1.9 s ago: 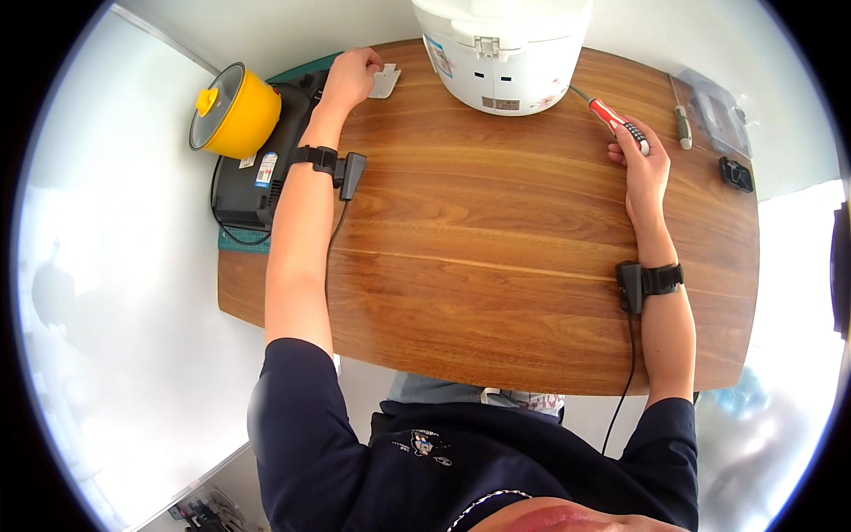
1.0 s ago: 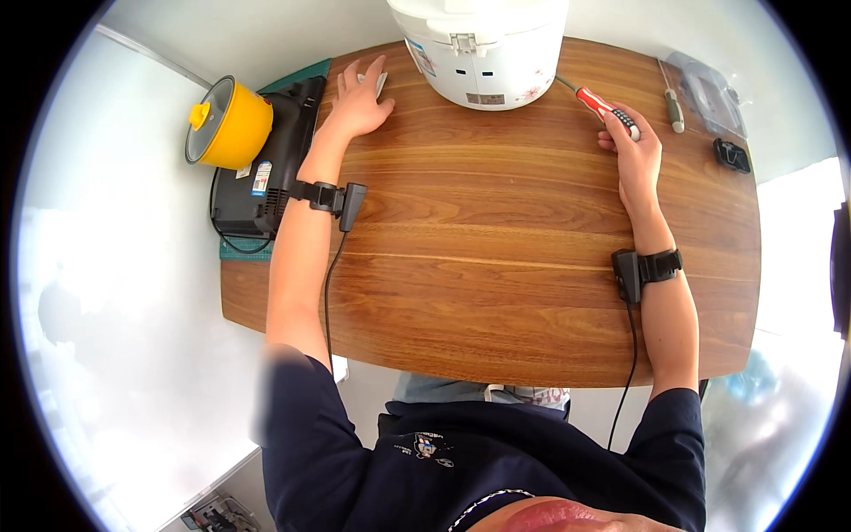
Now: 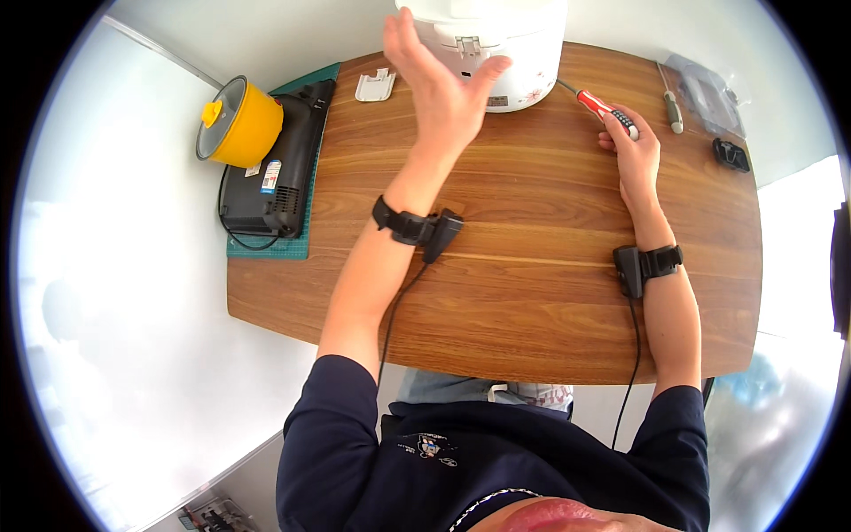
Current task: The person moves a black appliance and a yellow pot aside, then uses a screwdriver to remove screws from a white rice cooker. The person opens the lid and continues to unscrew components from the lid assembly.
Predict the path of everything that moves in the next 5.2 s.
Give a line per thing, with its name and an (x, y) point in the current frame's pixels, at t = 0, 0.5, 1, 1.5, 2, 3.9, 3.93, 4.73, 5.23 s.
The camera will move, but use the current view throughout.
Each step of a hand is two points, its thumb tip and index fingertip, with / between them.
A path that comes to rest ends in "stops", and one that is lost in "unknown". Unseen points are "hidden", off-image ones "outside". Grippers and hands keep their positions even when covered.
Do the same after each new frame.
white rice cooker body: (499, 64) (497, 68) (500, 83) (503, 87) (508, 85) (505, 86) (505, 86) (499, 82) (500, 90)
white outer cooker lid: (481, 13) (491, 22) (498, 34) (493, 41) hidden (497, 43) (498, 43) (491, 26) (490, 24)
stars-and-stripes screwdriver: (600, 109) (600, 110) (603, 110) (602, 110) (604, 110) (603, 110) (603, 110) (602, 109) (623, 110)
left hand: (501, 59)/(408, 11) (512, 45)/(442, 2) (466, 56)/(417, 1) (480, 81)/(430, 25) (475, 81)/(432, 27) (453, 74)/(432, 27) (452, 74)/(432, 27) (440, 40)/(399, 12) (400, 39)/(395, 12)
right hand: (607, 114)/(608, 108) (609, 115)/(608, 109) (610, 115)/(611, 110) (608, 115)/(610, 109) (611, 114)/(612, 107) (610, 114)/(611, 108) (610, 114)/(611, 108) (608, 114)/(610, 108) (637, 112)/(637, 113)

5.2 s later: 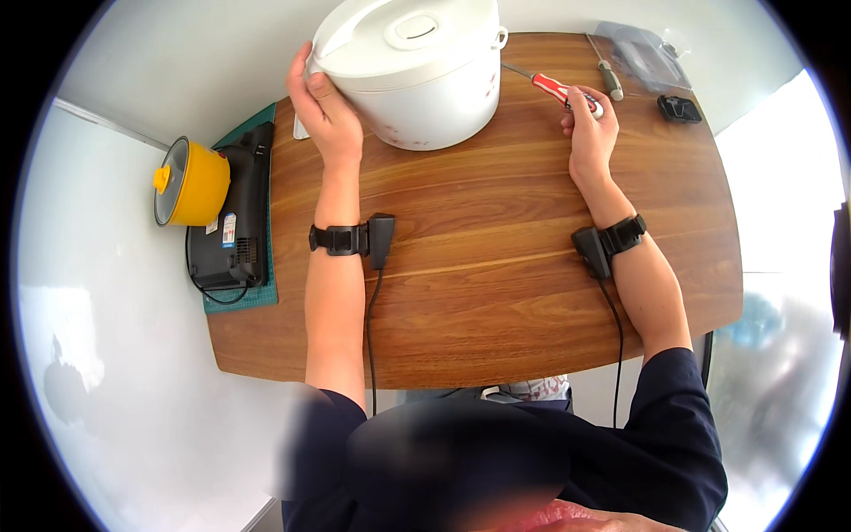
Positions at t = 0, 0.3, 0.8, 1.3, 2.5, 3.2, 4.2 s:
white rice cooker body: (425, 101) (430, 114) (440, 110) (445, 114) (441, 134) (449, 132) (434, 125)
white outer cooker lid: (406, 36) (414, 48) (411, 39) (413, 43) (408, 66) (423, 63) (408, 55)
stars-and-stripes screwdriver: (557, 90) (552, 94) (551, 95) (545, 93) (529, 108) stops
left hand: (315, 75)/(309, 47) (300, 67)/(318, 41) (444, 64)/(433, 37) (447, 69)/(443, 55) (459, 77)/(403, 22) (430, 100)/(420, 61) (277, 73)/(279, 48)
right hand: (571, 89)/(572, 91) (559, 90)/(561, 91) (558, 90)/(561, 88) (543, 108)/(549, 83) (527, 114)/(537, 86) stops

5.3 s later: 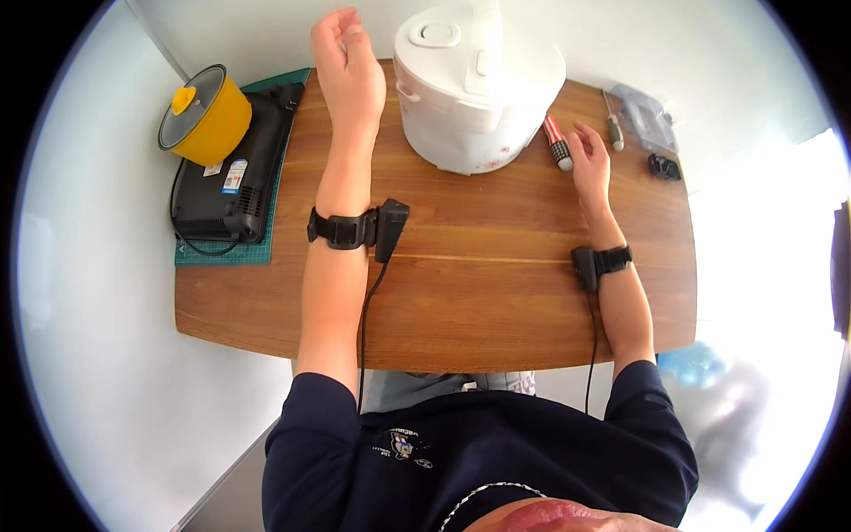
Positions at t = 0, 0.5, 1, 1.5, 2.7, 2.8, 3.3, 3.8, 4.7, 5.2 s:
white rice cooker body: (471, 128) (471, 128) (471, 128) (473, 119) (449, 132) (449, 132) (441, 139) (439, 136) (462, 146) (462, 146)
white outer cooker lid: (479, 59) (479, 59) (481, 55) (492, 55) outside outside outside outside outside outside
round metal inner lid: hidden hidden hidden hidden (491, 17) (478, 20) outside outside outside outside
stars-and-stripes screwdriver: (555, 137) (555, 137) (555, 137) (555, 137) (555, 137) (555, 137) hidden hidden outside outside
left hand: (356, 28)/(355, 13) (394, 34)/(401, 22) (378, 29)/(390, 17) (365, 27)/(378, 16) (385, 14)/outside (377, 18)/outside (372, 2)/outside outside outside outside
right hand: (573, 134)/(576, 124) (523, 38)/(509, 30) (436, 52)/(498, 54) (443, 33)/(498, 45) outside outside (607, 80)/(605, 73) (566, 151)/(575, 131) (591, 25)/outside (556, 15)/outside

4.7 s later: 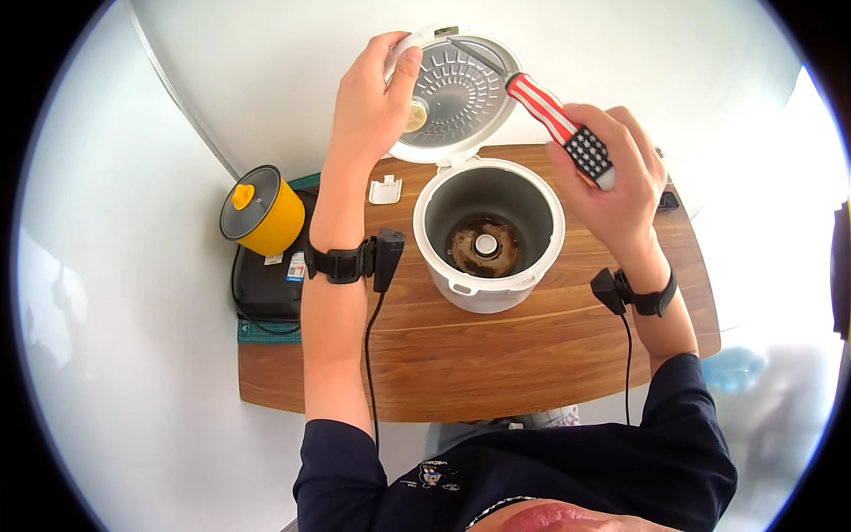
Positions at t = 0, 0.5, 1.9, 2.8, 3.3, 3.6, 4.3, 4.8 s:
white outer cooker lid: (452, 90) (455, 92) (461, 93) (468, 101) (456, 102) (457, 102) (458, 95) (455, 93)
round metal inner lid: (452, 97) (457, 101) (471, 110) (469, 115) (459, 118) (463, 110) (462, 103) (458, 101)
stars-and-stripes screwdriver: (545, 113) (524, 107) (550, 80) (542, 145) (530, 88) (527, 52) (530, 64) (531, 71)
left hand: (421, 53)/(408, 44) (463, 68)/(434, 36) (483, 72)/(457, 57) (483, 72)/(459, 49) (469, 69)/(447, 49) (459, 64)/(443, 44) (462, 57)/(440, 30) (462, 62)/(432, 41)
right hand: (559, 140)/(570, 112) (535, 140)/(543, 109) (551, 71)/(541, 67) (526, 165)/(550, 145) (516, 103)/(514, 77) (506, 32)/(517, 30) outside (515, 69)/(521, 44)

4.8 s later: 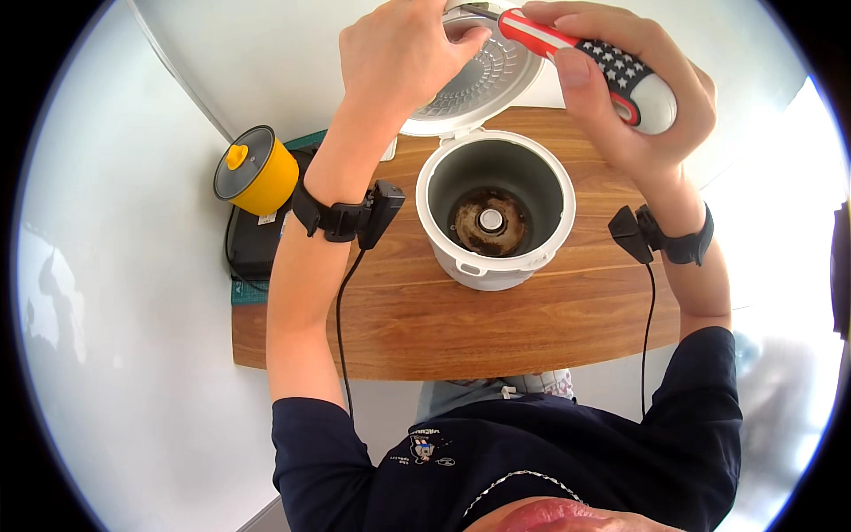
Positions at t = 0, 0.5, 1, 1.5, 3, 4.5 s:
white outer cooker lid: (472, 61) (486, 55) (483, 63) (477, 71) (469, 73) (459, 78)
round metal inner lid: (475, 70) (484, 76) (486, 74) (482, 81) (477, 90) (468, 96)
stars-and-stripes screwdriver: (558, 49) (550, 114) (536, 179) (590, 143) (595, 153) (636, 113)
left hand: (482, 30)/(452, 4) (495, 38)/(467, 14) (489, 37)/(458, 16) (497, 38)/(474, 6) outside/(499, 15) outside/(499, 25)
right hand: (553, 55)/(563, 29) (552, 111)/(558, 94) (536, 222)/(559, 206) (565, 162)/(605, 156) (583, 172)/(617, 156) (665, 95)/(657, 69)

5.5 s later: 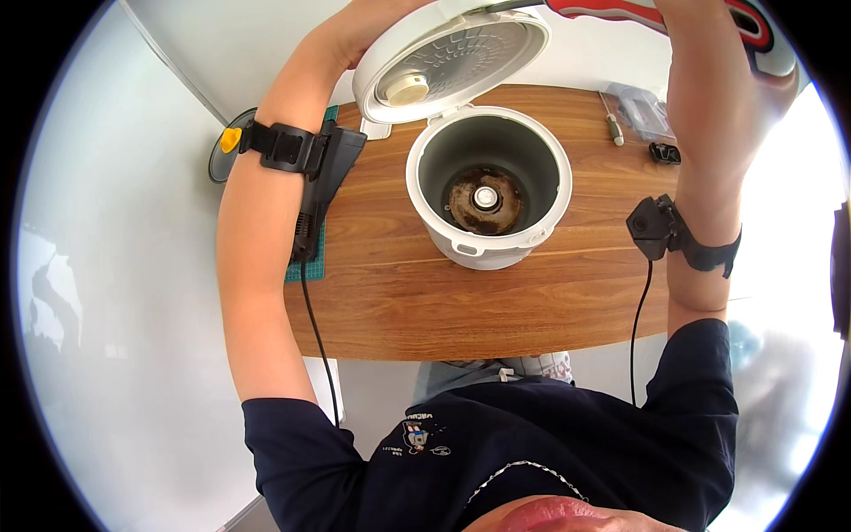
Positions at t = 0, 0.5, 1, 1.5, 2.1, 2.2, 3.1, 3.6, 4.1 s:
white rice cooker body: (488, 190) (488, 190) (488, 190) (488, 190) (488, 190) (488, 190) (488, 190) (484, 200) (488, 141)
white outer cooker lid: (449, 48) (470, 66) (476, 76) (487, 95) (536, 85) (561, 87) (617, 102) (605, 117) (606, 134)
round metal inner lid: (456, 64) (476, 93) (498, 183) (498, 183) (498, 183) (498, 183) (498, 183) (491, 170) (484, 94)
stars-and-stripes screwdriver: (632, 11) (592, 32) (623, 83) (675, 112) (685, 93) (720, 92) (670, 179) (649, 190) (653, 202)
left hand: outside (515, 1)/(513, 32) outside/(531, 41) (554, 38)/(539, 68) outside/(614, 34) outside/(640, 12) (393, 135)/(389, 98) (480, 249)/(528, 200) (467, 138)/(503, 105)

